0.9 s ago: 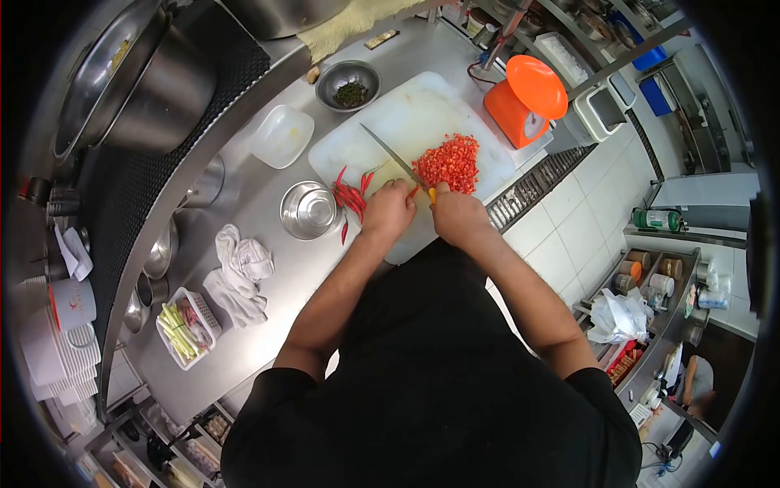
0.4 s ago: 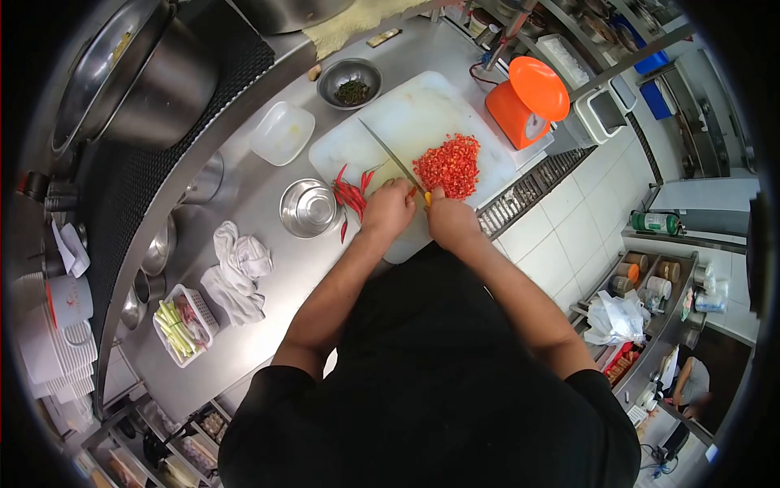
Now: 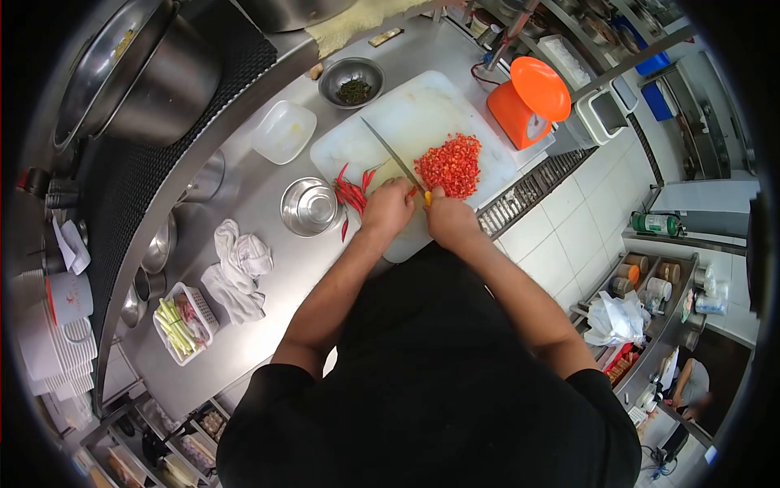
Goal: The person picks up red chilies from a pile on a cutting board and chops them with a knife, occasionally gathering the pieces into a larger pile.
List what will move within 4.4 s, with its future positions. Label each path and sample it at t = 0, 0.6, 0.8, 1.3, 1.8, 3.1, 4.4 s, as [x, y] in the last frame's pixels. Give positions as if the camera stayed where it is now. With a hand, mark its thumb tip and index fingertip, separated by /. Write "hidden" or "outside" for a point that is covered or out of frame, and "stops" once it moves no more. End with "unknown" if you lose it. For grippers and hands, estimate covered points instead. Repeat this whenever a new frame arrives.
yellow-handled knife: [401, 163] [400, 163] [404, 164] [404, 165] [404, 167] [400, 167] [423, 169]
small bunch of stemmed red chilies: [411, 192] [409, 191] [410, 191] [411, 191] [412, 192] [410, 192] [274, 132]
left hand: [406, 198]/[401, 196] [404, 199]/[401, 197] [403, 197]/[401, 195] [405, 198]/[401, 196] [408, 197]/[404, 196] [409, 197]/[406, 196] [268, 132]/[269, 126]
right hand: [430, 210]/[442, 203] [431, 208]/[442, 202] [434, 208]/[445, 200] [434, 209]/[444, 200] [435, 210]/[445, 203] [428, 211]/[442, 204] [443, 215]/[457, 210]

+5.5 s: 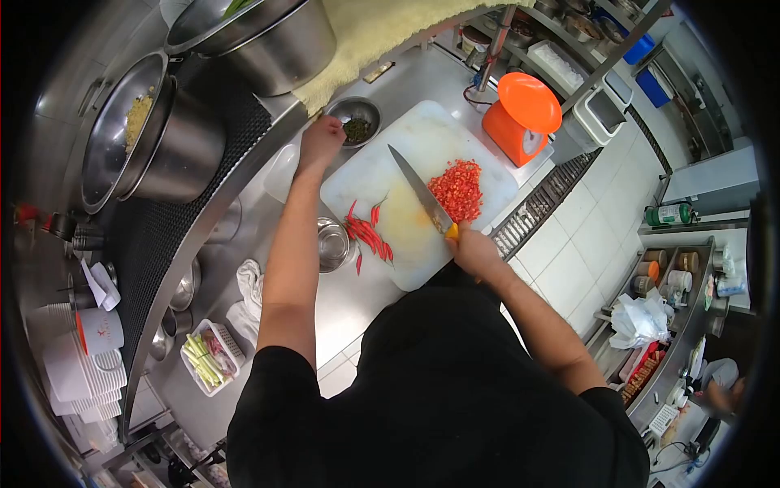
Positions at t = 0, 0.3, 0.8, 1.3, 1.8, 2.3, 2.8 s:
yellow-handled knife: [427, 199] [426, 197] [426, 197] [426, 198] [417, 197] [412, 202] [410, 198]
few whole red chilies: [375, 215] [375, 215] [377, 215] [387, 212] [410, 219] stops
left hand: [340, 131]/[338, 126] [371, 181]/[384, 175] [369, 208]/[382, 203] [380, 215]/[382, 208] [405, 227]/[401, 214] [407, 223]/[405, 218] [408, 223]/[407, 219]

